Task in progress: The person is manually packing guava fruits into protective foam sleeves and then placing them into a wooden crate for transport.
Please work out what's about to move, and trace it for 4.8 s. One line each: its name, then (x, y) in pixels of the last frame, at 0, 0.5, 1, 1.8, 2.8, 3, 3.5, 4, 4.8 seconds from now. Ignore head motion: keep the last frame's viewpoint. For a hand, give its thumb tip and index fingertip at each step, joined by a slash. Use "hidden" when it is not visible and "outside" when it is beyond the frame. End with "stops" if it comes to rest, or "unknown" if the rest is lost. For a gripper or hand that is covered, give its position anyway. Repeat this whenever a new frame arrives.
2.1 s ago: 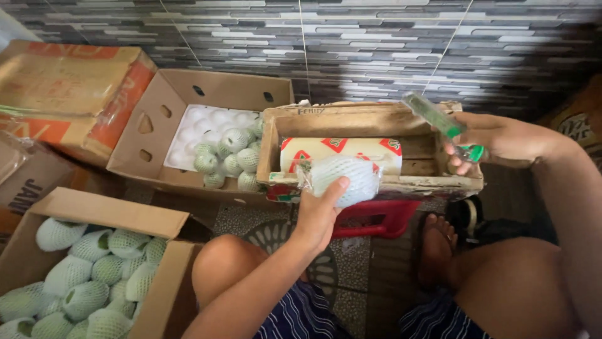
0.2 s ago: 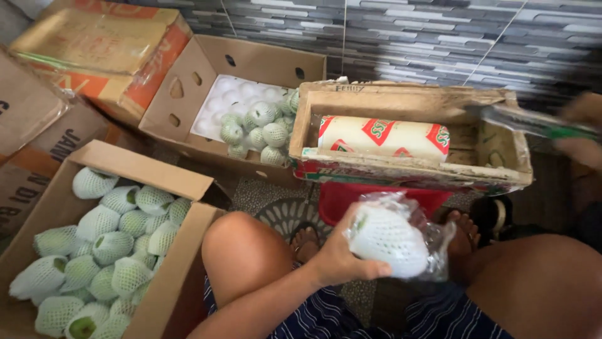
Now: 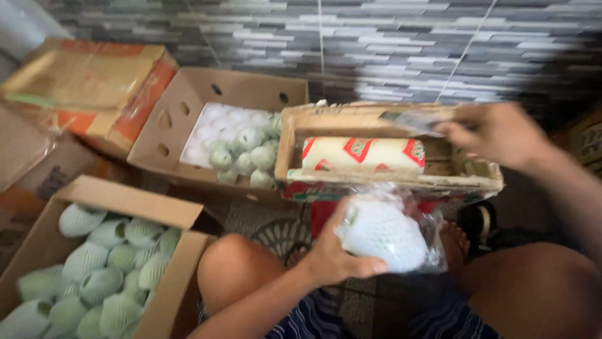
guava in white foam net and plastic wrap: (386, 234) (345, 136) (361, 111) (390, 131) (372, 182) (371, 176) (370, 176) (373, 183) (383, 206)
green-handled knife: (428, 123) (411, 136) (422, 140) stops
left hand: (380, 267)/(375, 201) (349, 147)/(346, 146) (378, 142)/(345, 96) (327, 109)/(333, 122) (330, 116)/(327, 121) (360, 166)/(343, 147) (345, 146)/(341, 149) (352, 164)/(348, 167) (349, 173)/(367, 176)
right hand: (443, 132)/(449, 136) (433, 144)/(419, 140) (387, 158)/(366, 132) (400, 146)/(381, 118) (377, 212)/(362, 154) (376, 212)/(361, 153) (377, 206)/(362, 155) (379, 214)/(363, 162) (395, 229)/(365, 185)

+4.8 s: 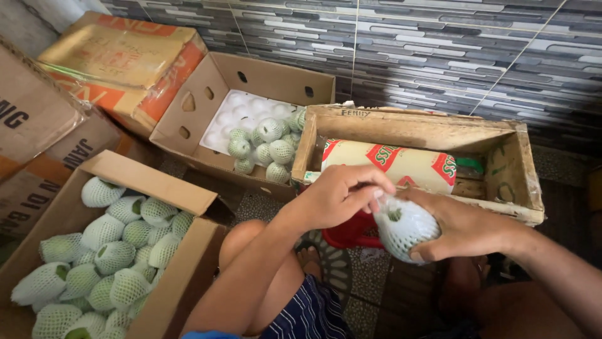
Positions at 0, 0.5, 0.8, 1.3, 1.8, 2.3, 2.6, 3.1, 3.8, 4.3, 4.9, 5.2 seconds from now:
guava in white foam net and plastic wrap: (407, 229) (425, 229) (417, 230) (407, 183) (409, 181) (443, 208) (441, 218) (441, 214) (433, 191) (445, 204) (411, 192) (369, 169)
left hand: (374, 190)/(394, 195) (397, 191)/(405, 186) (404, 180)/(412, 173) (383, 131)/(385, 124) (390, 135)/(395, 132) (415, 162)/(417, 160) (428, 174)/(429, 172) (421, 188)/(426, 182) (391, 173)/(398, 174) (409, 194)/(413, 167) (377, 179)/(404, 152) (345, 158)/(376, 136)
right hand: (417, 256)/(389, 201) (426, 233)/(401, 201) (463, 196)/(378, 213) (488, 203)/(444, 163) (464, 198)/(479, 158) (490, 193)/(477, 162) (475, 189)/(422, 193) (456, 205)/(407, 193) (422, 222)/(461, 189) (432, 241)/(491, 205) (600, 266)/(583, 211) (505, 267)/(500, 274)

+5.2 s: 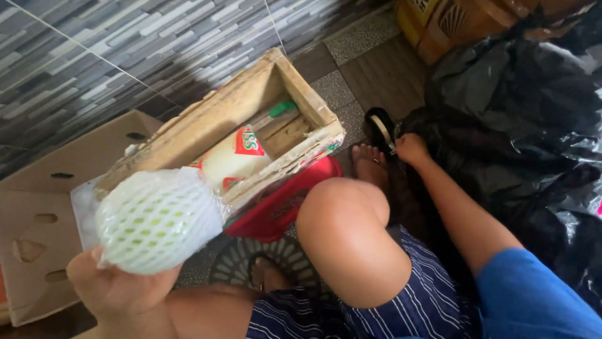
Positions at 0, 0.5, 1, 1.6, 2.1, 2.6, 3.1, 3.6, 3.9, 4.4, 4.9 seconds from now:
guava in white foam net and plastic wrap: (158, 220) (176, 229) (180, 221) (214, 174) (181, 154) (176, 151) (181, 153) (185, 149) (172, 161) (194, 175) (208, 170)
left hand: (99, 251)/(142, 181) (120, 256)/(158, 189) (124, 255)/(158, 185) (210, 211)/(186, 157) (182, 176)/(164, 132) (162, 187)/(151, 134) (167, 168)/(161, 145) (157, 178)/(160, 144) (167, 191)/(161, 144) (180, 218)/(114, 199) (157, 193)/(140, 195)
right hand: (397, 138)/(399, 144) (389, 141)/(392, 148) (400, 153)/(401, 164) (396, 160)/(409, 160) (239, 148)/(253, 167) (205, 142)/(229, 159) (221, 148)/(240, 165) (220, 147)/(251, 145) (257, 127)/(257, 122) (243, 190)/(187, 121) (256, 185)/(206, 130)

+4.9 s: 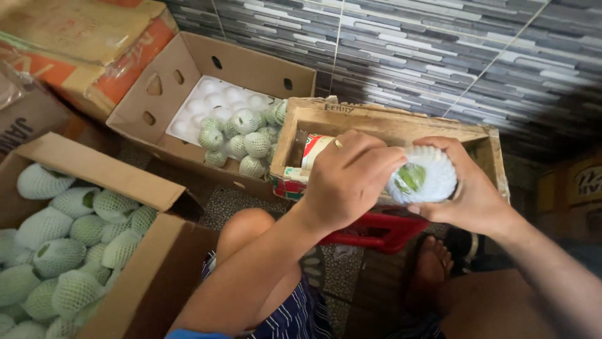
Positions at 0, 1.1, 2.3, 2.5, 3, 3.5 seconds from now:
guava in white foam net and plastic wrap: (421, 175) (418, 186) (407, 198) (413, 175) (397, 173) (378, 185)
left hand: (404, 163)/(397, 155) (382, 161)/(380, 168) (372, 152)/(377, 151) (363, 139)/(369, 138) (363, 137)/(366, 133) (363, 146)/(368, 139)
right hand: (413, 210)/(421, 146) (411, 217)/(419, 161) (434, 200)/(395, 178) (408, 221)/(445, 155) (400, 216)/(422, 159) (423, 187)/(387, 161)

